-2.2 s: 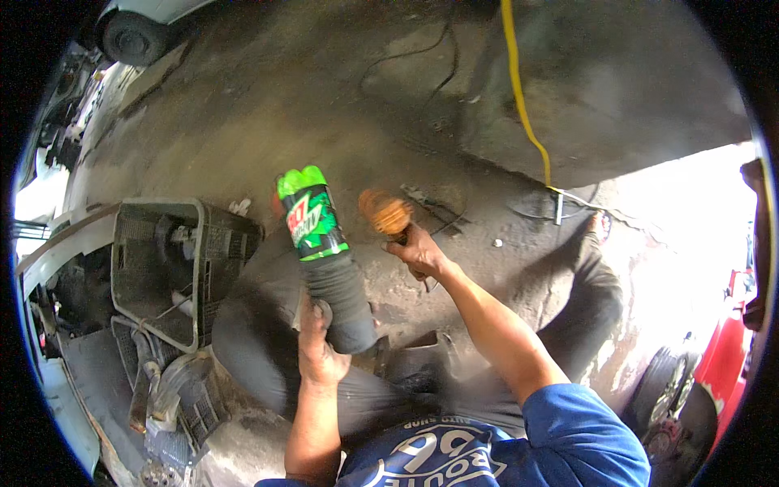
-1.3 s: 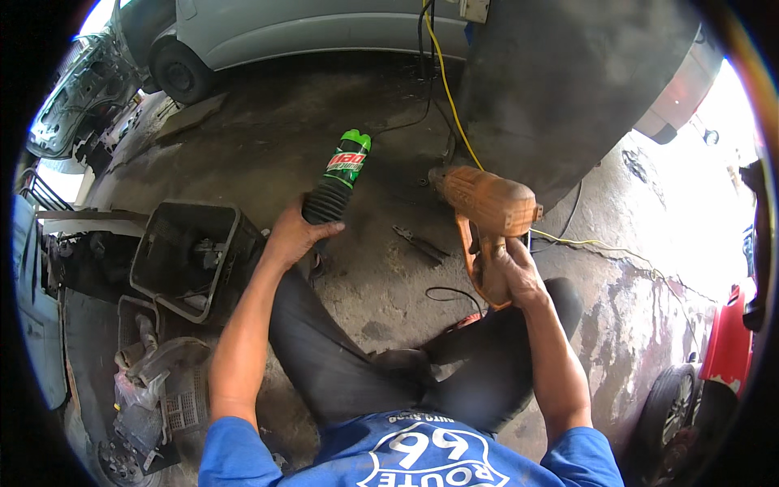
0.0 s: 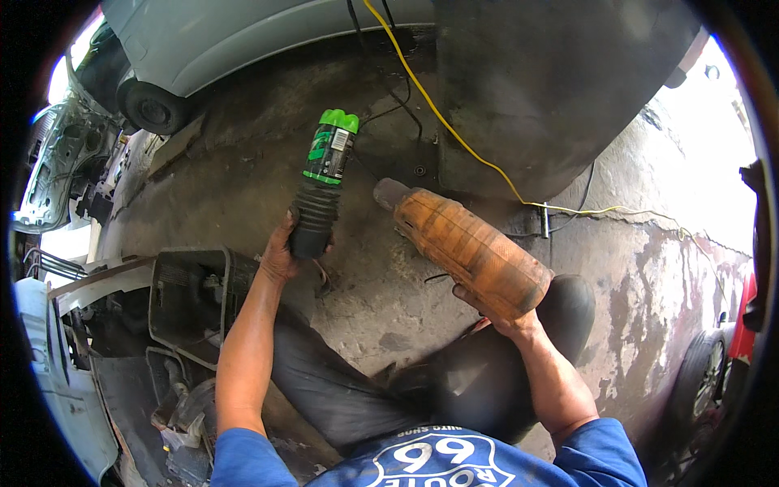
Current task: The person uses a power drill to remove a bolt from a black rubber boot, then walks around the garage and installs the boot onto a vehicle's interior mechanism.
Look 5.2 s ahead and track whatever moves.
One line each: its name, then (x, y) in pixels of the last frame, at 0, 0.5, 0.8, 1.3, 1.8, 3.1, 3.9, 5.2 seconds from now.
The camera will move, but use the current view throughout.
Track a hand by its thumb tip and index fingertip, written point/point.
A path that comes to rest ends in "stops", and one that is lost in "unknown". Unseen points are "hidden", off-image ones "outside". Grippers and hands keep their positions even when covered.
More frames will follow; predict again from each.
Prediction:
black ribbed rubber boot: (314, 220) (321, 223) (342, 210) (374, 249) (391, 298) (402, 291) (404, 290) (410, 290)
green plastic soda bottle: (330, 147) (338, 150) (374, 165) (393, 232) (403, 273) (407, 266) (406, 265) (416, 262)
orange heat gun: (469, 250) (464, 258) (464, 253) (466, 252) (424, 272) (425, 274) (427, 272) (433, 268)
left hand: (286, 209)/(323, 204) (296, 206)/(330, 204) (356, 236)/(328, 196) (380, 267)/(358, 239) (392, 311)/(369, 293) (407, 305)/(391, 297) (402, 299)/(394, 300) (420, 309)/(395, 295)
right hand: (453, 298)/(464, 263) (453, 311)/(460, 273) (452, 303)/(463, 265) (456, 293)/(466, 260) (426, 295)/(433, 281) (427, 297)/(434, 285) (429, 293)/(438, 286) (433, 291)/(438, 277)

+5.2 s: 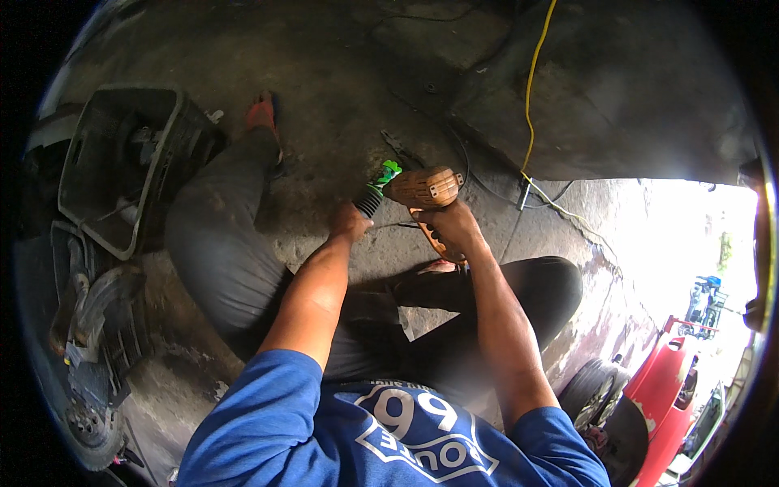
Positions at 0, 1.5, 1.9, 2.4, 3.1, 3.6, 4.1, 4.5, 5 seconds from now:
black ribbed rubber boot: (368, 202) (351, 198) (350, 194) (346, 193) stops
green plastic soda bottle: (385, 175) (363, 166) (364, 167) (352, 163) stops
orange heat gun: (422, 191) (409, 188) (409, 187) (407, 187) stops
left hand: (371, 227)/(348, 202) (347, 211)/(335, 197) (347, 202)/(337, 190) (345, 203)/(333, 193) (340, 201)/(327, 192) (339, 200)/(327, 193) (341, 207)/(333, 195) stops
right hand: (415, 215)/(422, 203) (401, 212)/(407, 207) (401, 211)/(407, 205) (398, 211)/(407, 202) (393, 211)/(401, 202) stops

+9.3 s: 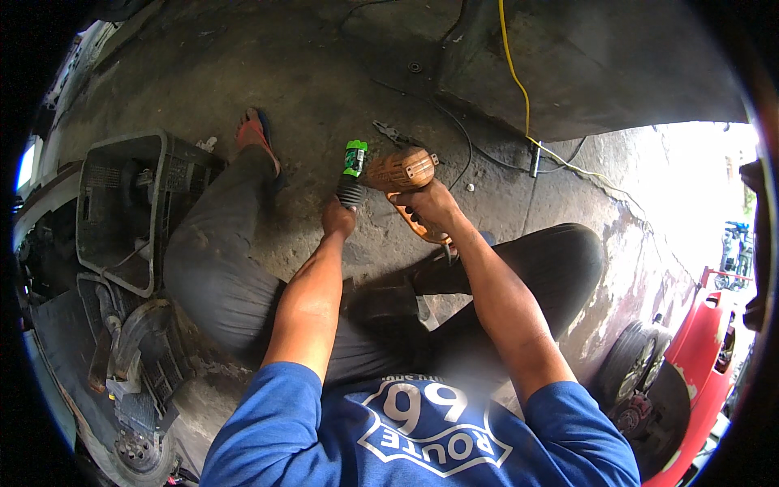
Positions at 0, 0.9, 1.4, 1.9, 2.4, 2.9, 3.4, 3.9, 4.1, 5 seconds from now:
black ribbed rubber boot: (349, 191) (349, 193) (345, 189) (330, 200) (333, 173) (404, 211) (363, 278) (374, 234) (378, 236) (435, 356)
green plastic soda bottle: (355, 158) (349, 157) (349, 160) (337, 174) (342, 146) (442, 172) (600, 225) (489, 183) (490, 208) (490, 208)
orange heat gun: (402, 174) (376, 161) (636, 169) (618, 225) (540, 230) (574, 241) stops
left hand: (352, 208)/(336, 195) (353, 208)/(332, 194) (360, 198)/(327, 189) (339, 211)/(318, 200) (346, 189)/(324, 161) (411, 247)/(402, 179) (374, 329)/(371, 239) (400, 274)/(367, 200) (396, 267)/(364, 205) (430, 351)/(427, 330)
right hand: (396, 200)/(399, 189) (390, 195)/(390, 177) (607, 239)/(607, 183) (624, 216)/(628, 199) (535, 221)/(530, 217) (566, 217)/(564, 154) (614, 209)/(607, 125) (525, 209)/(524, 206) (548, 205)/(550, 201) (456, 356)/(446, 340)

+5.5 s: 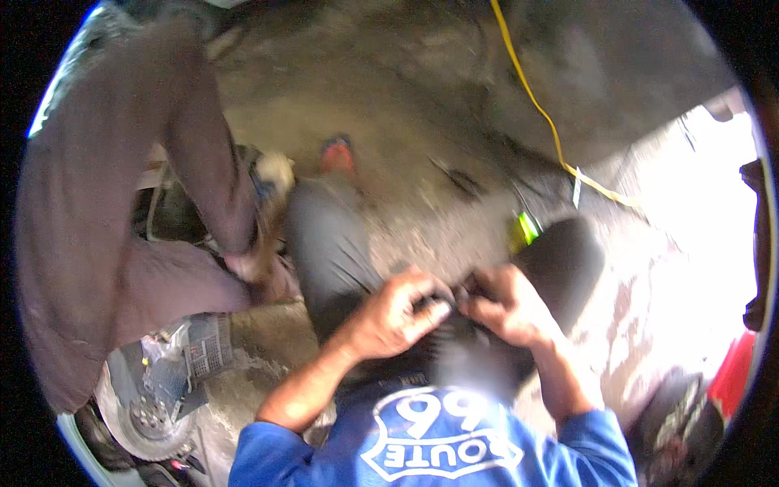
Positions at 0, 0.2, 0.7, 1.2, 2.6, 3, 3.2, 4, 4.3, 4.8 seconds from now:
black ribbed rubber boot: (443, 329) (439, 342) (441, 344) (437, 333) (453, 289) (442, 300) (445, 323) (461, 362) (454, 363) (476, 297)
left hand: (443, 316)/(441, 307) (437, 310)/(435, 301) (429, 327)/(436, 310) (437, 323)/(438, 309) (416, 286)/(412, 276) (416, 293)/(413, 281) (424, 333)/(432, 329) (436, 357)/(451, 349) (434, 350)/(438, 343) (442, 316)/(452, 304)
right hand: (464, 312)/(465, 301) (455, 312)/(455, 299) (461, 323)/(458, 308) (460, 321)/(459, 299) (450, 332)/(461, 279) (435, 338)/(450, 286) (450, 351)/(461, 283) (466, 379)/(474, 356) (462, 366)/(470, 348) (466, 347)/(486, 259)

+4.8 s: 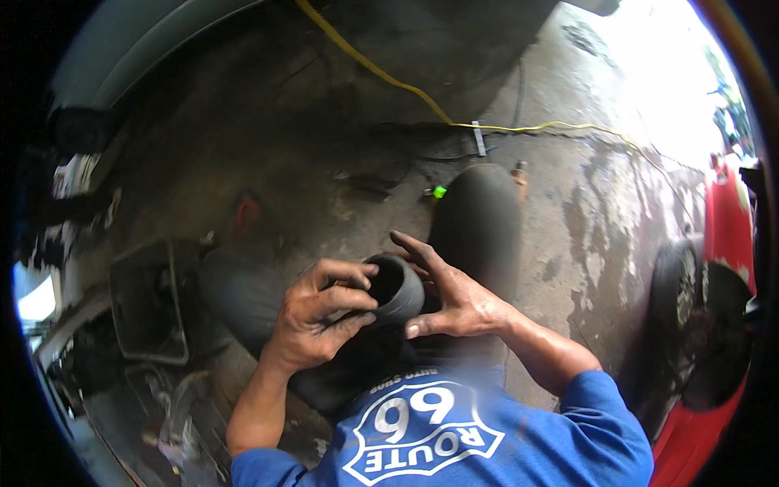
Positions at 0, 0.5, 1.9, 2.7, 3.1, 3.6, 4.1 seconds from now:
black ribbed rubber boot: (392, 290) (379, 281) (402, 331) (410, 324) (413, 321) (369, 284) (355, 317)
left hand: (368, 321)/(367, 306) (353, 295)/(345, 281) (388, 327)/(386, 315) (395, 325)/(388, 306) (389, 347)/(386, 323) (404, 333)/(356, 267) (388, 353)/(344, 294)
right hand: (404, 339)/(391, 249) (389, 318)/(387, 252) (413, 314)/(404, 299) (426, 347)/(390, 291) (436, 349)/(397, 290) (386, 293)/(380, 229) (383, 319)/(374, 288)

